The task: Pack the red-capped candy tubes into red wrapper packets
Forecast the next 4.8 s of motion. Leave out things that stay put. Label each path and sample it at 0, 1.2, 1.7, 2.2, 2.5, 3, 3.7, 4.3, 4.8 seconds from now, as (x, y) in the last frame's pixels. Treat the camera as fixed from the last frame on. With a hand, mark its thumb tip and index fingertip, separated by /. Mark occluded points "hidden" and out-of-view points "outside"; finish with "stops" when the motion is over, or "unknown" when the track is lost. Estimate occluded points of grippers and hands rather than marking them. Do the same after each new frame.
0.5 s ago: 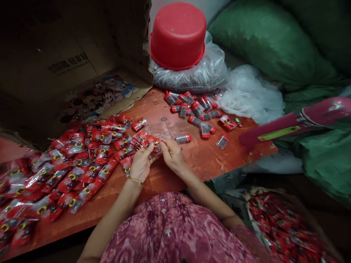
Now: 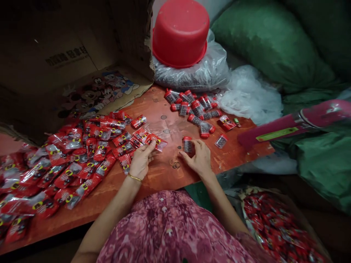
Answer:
red-capped candy tube: (188, 145) (170, 152) (159, 150) (158, 149) (155, 151) (157, 147) (157, 149) (171, 143) (172, 143)
red wrapper packet: (155, 142) (154, 143) (147, 138) (149, 137) (150, 140) (148, 140) (149, 141) (170, 141) (171, 143)
left hand: (159, 141)/(156, 146) (162, 146)/(160, 146) (157, 142)/(158, 144) (157, 143)/(161, 143) (159, 148)/(164, 152) (154, 146)/(160, 148) (157, 144)/(159, 147) (173, 147)/(174, 143) (174, 147)/(175, 143)
right hand: (181, 150)/(189, 141) (169, 153)/(166, 150) (159, 153)/(158, 149) (158, 151)/(156, 153) (158, 151)/(157, 157) (158, 151)/(156, 150) unknown

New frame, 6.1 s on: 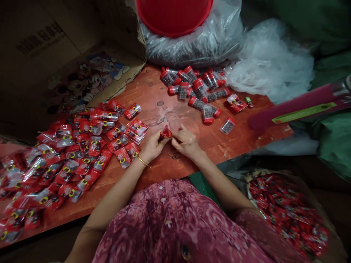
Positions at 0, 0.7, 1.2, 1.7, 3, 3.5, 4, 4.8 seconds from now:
red-capped candy tube: (166, 133) (167, 134) (168, 133) (167, 132) (160, 146) (161, 149) (169, 144) (183, 135)
red wrapper packet: (166, 131) (166, 133) (167, 130) (167, 130) (157, 115) (156, 123) (162, 138) (165, 139)
left hand: (169, 138)/(171, 135) (167, 139)/(169, 130) (163, 142)/(165, 127) (168, 138)/(168, 136) (155, 107)/(155, 119) (156, 118)/(157, 127) (165, 143)/(162, 145) (170, 139)/(167, 135)
right hand: (173, 138)/(168, 139) (170, 139)/(167, 137) (160, 140)/(164, 138) (164, 139)/(165, 138) (164, 153)/(169, 156) (159, 155)/(162, 157) unknown

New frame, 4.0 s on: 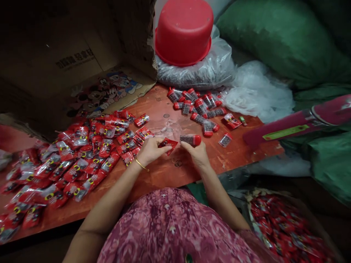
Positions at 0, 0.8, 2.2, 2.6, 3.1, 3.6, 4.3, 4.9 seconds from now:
red-capped candy tube: (175, 149) (187, 143) (188, 148) (183, 150) (177, 148) (166, 145) hidden hidden
red wrapper packet: (169, 144) (171, 145) (168, 141) (168, 143) (167, 142) (163, 142) (125, 140) hidden
red-capped candy tube: (207, 129) (207, 129) (207, 129) (207, 129) (207, 129) (207, 129) (197, 129) (188, 129)
red-capped candy tube: (197, 118) (197, 118) (197, 118) (197, 118) (197, 118) (197, 118) (190, 119) (183, 119)
left hand: (172, 148)/(168, 150) (177, 144)/(173, 141) (170, 140)/(169, 144) (169, 141)/(168, 145) (174, 143)/(169, 143) (169, 141)/(170, 143) (135, 146)/(129, 148) (149, 136)/(145, 134)

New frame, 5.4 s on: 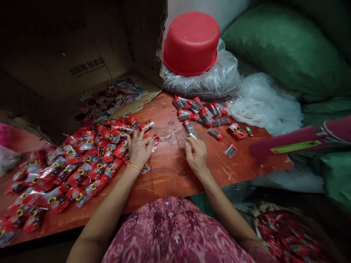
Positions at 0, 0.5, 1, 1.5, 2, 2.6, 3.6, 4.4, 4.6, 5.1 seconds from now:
red-capped candy tube: (193, 137) (196, 139) (196, 139) (196, 139) (195, 149) (189, 161) (171, 155) (154, 148) (148, 146) hidden
red wrapper packet: (154, 140) (169, 142) (168, 143) (170, 145) (168, 147) (169, 148) (158, 143) (150, 142) (145, 142) (83, 149)
left hand: (153, 140)/(153, 139) (164, 145)/(162, 140) (173, 147)/(169, 154) (171, 144)/(167, 150) (167, 145)/(167, 147) (169, 146)/(168, 150) (170, 147)/(167, 149) (160, 147)/(164, 156) (152, 145)/(155, 152) (84, 151)/(75, 160)
right hand: (185, 143)/(183, 139) (173, 143)/(170, 146) (175, 147)/(172, 150) (183, 141)/(175, 142) (195, 154)/(191, 142) (188, 168)/(185, 153) (168, 159)/(170, 148) (161, 149)/(163, 152) (151, 151)/(156, 155) (188, 130)/(190, 126)

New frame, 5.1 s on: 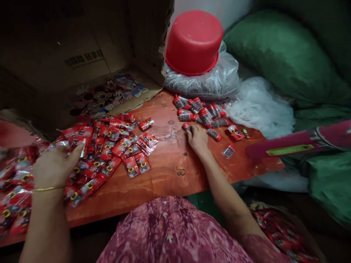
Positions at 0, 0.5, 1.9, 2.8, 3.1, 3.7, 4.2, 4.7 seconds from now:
red-capped candy tube: (188, 128) (186, 142) (187, 142) (179, 159) (180, 155) (171, 155) (163, 156) (146, 144)
red wrapper packet: (149, 140) (151, 140) (159, 144) (162, 147) (164, 146) (154, 149) (151, 149) (141, 144)
left hand: (81, 148)/(70, 159) (154, 139)/(151, 139) (161, 142)/(158, 146) (170, 150)/(167, 152) (174, 153)/(170, 150) (167, 149)/(167, 152) (167, 152)/(168, 150) (151, 148)/(150, 147)
right hand: (188, 130)/(190, 126) (185, 146)/(188, 139) (183, 148)/(186, 137) (176, 162)/(174, 159) (176, 155)/(174, 155) (166, 157)/(165, 157) (167, 160)/(163, 155) (140, 160)/(145, 142)

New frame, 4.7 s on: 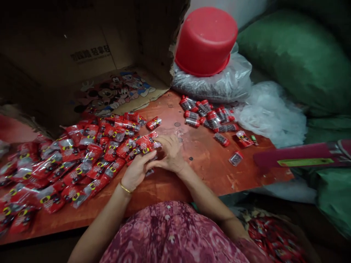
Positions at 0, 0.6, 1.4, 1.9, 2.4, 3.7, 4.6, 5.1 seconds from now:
red-capped candy tube: (152, 147) (142, 151) hidden hidden hidden hidden hidden hidden
red wrapper packet: (146, 145) (139, 147) hidden hidden hidden hidden hidden hidden
red-capped candy tube: (192, 122) (192, 122) (184, 121) (182, 119) (179, 122) (198, 157) (198, 157) (176, 144)
red-capped candy tube: (191, 115) (191, 115) (184, 114) (184, 113) hidden (192, 136) (192, 136) hidden
red wrapper packet: hidden hidden (155, 139) (155, 139) (155, 139) (159, 140) (161, 152) (153, 145)
left hand: (158, 151)/(157, 150) (155, 155)/(157, 155) (107, 140)/(114, 132) (157, 154)/(158, 151) (157, 157)/(154, 151) (161, 140)/(161, 142) (168, 152)/(165, 154) (154, 143)/(154, 149)
right hand: (146, 164)/(152, 145) (141, 164)/(141, 153) (180, 124)/(183, 114) (176, 125)/(182, 108) (171, 125)/(172, 117) (181, 156)/(176, 153) (174, 147)/(169, 152) (174, 149)/(178, 134)

